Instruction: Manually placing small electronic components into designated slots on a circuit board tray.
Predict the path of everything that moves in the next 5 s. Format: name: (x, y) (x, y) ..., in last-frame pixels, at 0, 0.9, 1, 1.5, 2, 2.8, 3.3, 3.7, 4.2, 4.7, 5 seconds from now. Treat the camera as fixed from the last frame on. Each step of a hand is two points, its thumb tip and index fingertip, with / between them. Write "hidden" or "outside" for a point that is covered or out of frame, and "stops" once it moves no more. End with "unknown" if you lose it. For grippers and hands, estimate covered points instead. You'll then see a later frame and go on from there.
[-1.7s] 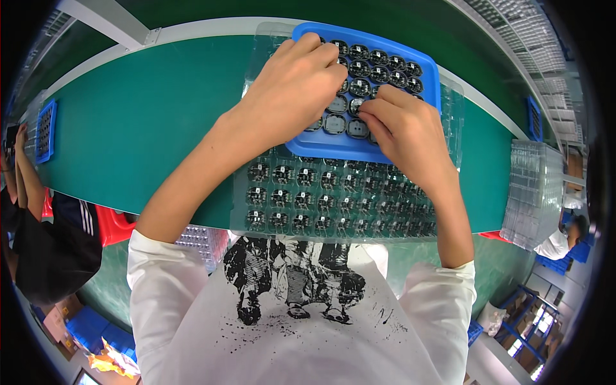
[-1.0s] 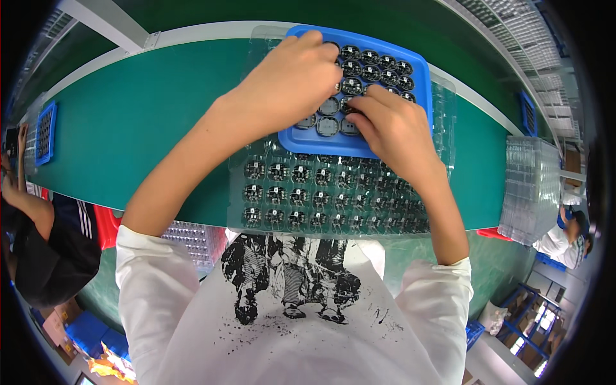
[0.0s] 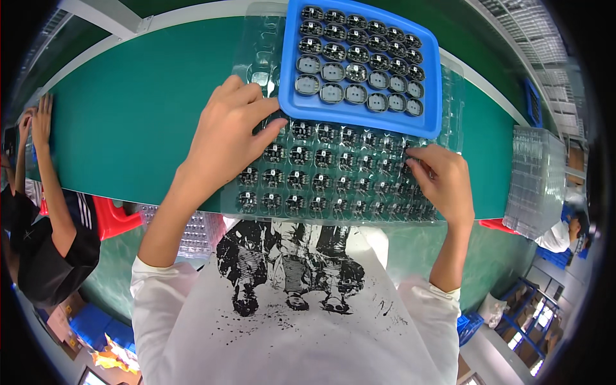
small black circuit board: (280, 126) (313, 68) (312, 67) (313, 71) (311, 54) stops
small black circuit board: (408, 156) (364, 82) (341, 75) (328, 72) (334, 61) stops
small black circuit board: hidden hidden hidden hidden hidden hidden (308, 113) (309, 74) stops
small black circuit board: hidden hidden hidden hidden hidden (394, 142) (397, 135) (392, 73) (377, 72) stops
left hand: (277, 122)/(273, 113) (300, 74)/(300, 69) (302, 70)/(301, 65) (303, 76)/(301, 75) (292, 79)/(296, 66) (297, 129)/(295, 124) (298, 118)/(294, 118) (301, 71)/(299, 68) (303, 74)/(303, 68) (303, 78)/(302, 73) (303, 80)/(302, 75)
right hand: (412, 162)/(412, 151) (372, 89)/(371, 82) (355, 84)/(354, 78) (341, 83)/(339, 78) (360, 89)/(359, 78) (399, 144)/(398, 134) (402, 141)/(403, 134) (402, 83)/(403, 76) (388, 79)/(389, 74) (385, 78)/(385, 75) (382, 78)/(382, 73)

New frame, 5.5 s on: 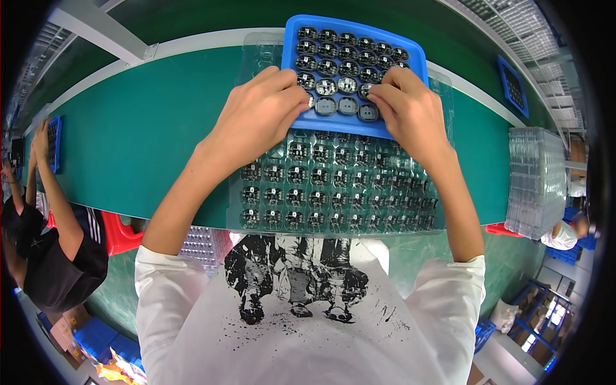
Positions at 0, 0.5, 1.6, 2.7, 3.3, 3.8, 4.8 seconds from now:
left hand: (298, 107)/(299, 102) (303, 107)/(298, 105) (304, 103)/(298, 103) (299, 170)/(293, 163) (318, 119)/(314, 116) (317, 112)/(312, 109) (312, 116)/(316, 113)
right hand: (375, 97)/(375, 90) (377, 99)/(375, 94) (373, 99)/(372, 97) (368, 154)/(368, 141) (407, 101)/(408, 97) (395, 97)/(396, 93) (390, 99)/(389, 95)

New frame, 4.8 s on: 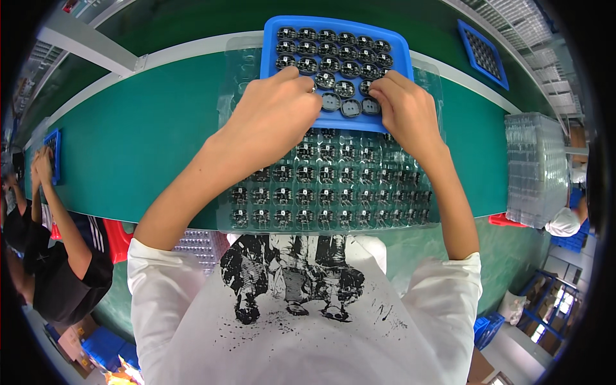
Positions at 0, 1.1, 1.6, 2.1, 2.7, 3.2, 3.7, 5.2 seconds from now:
small black circuit board: hidden hidden hidden hidden (337, 122) (351, 146) (349, 149) hidden
round grey plastic housing: hidden hidden hidden hidden (337, 123) (355, 147) (351, 149) hidden
small black circuit board: hidden hidden hidden (335, 144) (320, 150) hidden hidden (395, 94)
left hand: (297, 116)/(300, 113) (301, 116)/(304, 111) (306, 112)/(303, 106) (297, 116)/(303, 112) (310, 133)/(322, 123) (323, 159)/(328, 144) (322, 168)/(334, 153) (300, 111)/(303, 107)
right hand: (375, 93)/(374, 89) (334, 155)/(337, 151) (336, 150)/(338, 139) (349, 154)/(347, 149) (339, 153)/(335, 143) (340, 172)/(341, 165) (343, 179)/(343, 171) (408, 101)/(408, 94)

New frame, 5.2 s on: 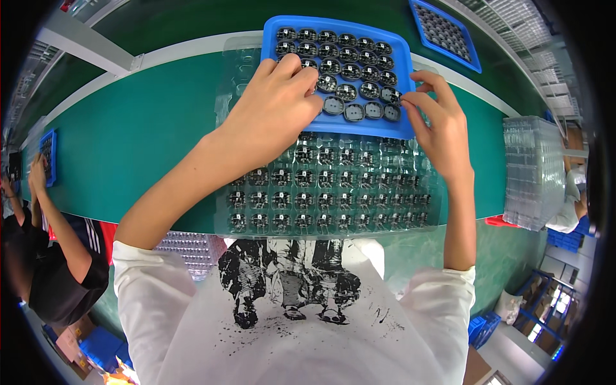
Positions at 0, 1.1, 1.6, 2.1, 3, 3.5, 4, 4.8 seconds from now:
small black circuit board: hidden hidden (349, 159) (397, 112) (391, 116) stops
small black circuit board: hidden hidden hidden (325, 155) (339, 106) (336, 105) (333, 105) (329, 105)
left hand: (299, 113)/(302, 110) (311, 114)/(311, 104) (287, 158)/(290, 152) (300, 159)/(300, 156) (330, 109)/(327, 107) (318, 109)/(322, 106) (316, 111)/(321, 108) (289, 169)/(294, 165)
right hand: (409, 104)/(408, 97) (398, 101)/(396, 94) (358, 172)/(357, 164) (411, 119)/(409, 113) (402, 125)/(400, 117) (399, 123)/(397, 115) (398, 124)/(397, 116) (391, 145)/(393, 141)

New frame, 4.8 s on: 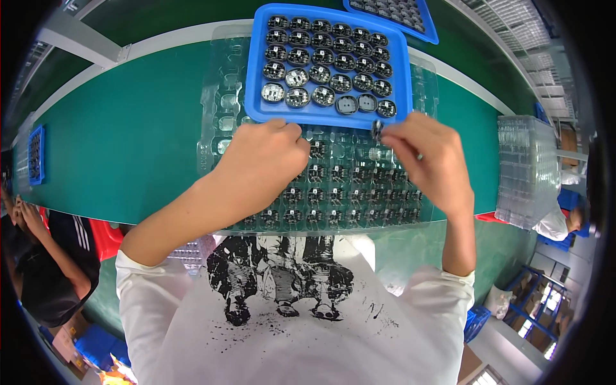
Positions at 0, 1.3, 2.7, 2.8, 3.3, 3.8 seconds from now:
small black circuit board: (377, 130) (368, 101) stops
small black circuit board: hidden hidden hidden hidden (351, 102) (318, 157)
left hand: (279, 163)/(285, 159) (334, 118)/(334, 114) (331, 121)/(332, 116) (328, 120)/(328, 115) (332, 108)/(330, 104) (286, 98)/(297, 40)
right hand: (387, 141)/(389, 136) (383, 109)/(382, 103) (379, 108)/(381, 98) (392, 106)/(393, 98) (403, 145)/(405, 142) (394, 118)/(405, 98)

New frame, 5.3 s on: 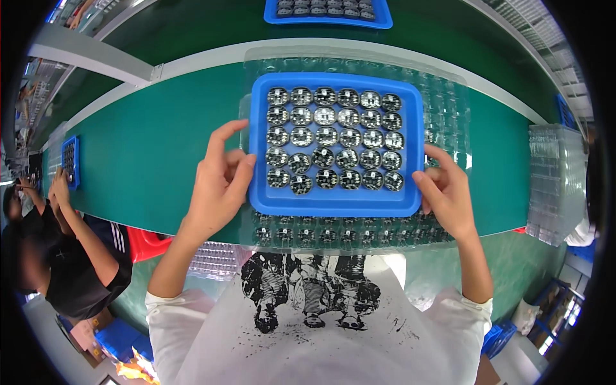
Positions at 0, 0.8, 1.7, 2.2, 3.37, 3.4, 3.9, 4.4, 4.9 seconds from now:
left hand: (254, 159)/(244, 127) (294, 193)/(289, 162) (288, 196)/(280, 162) (303, 195)/(296, 162) (326, 191)/(322, 180) (330, 189)/(326, 177) (347, 172)/(343, 164) (343, 147)/(345, 143) (351, 132)/(344, 123)
right hand: (415, 173)/(420, 146) (358, 203)/(365, 175) (332, 173)/(333, 164) (380, 182)/(386, 163) (400, 186)/(404, 173) (401, 182)/(406, 168) (399, 171)/(401, 162) (396, 151)/(396, 139) (395, 129)/(398, 120)

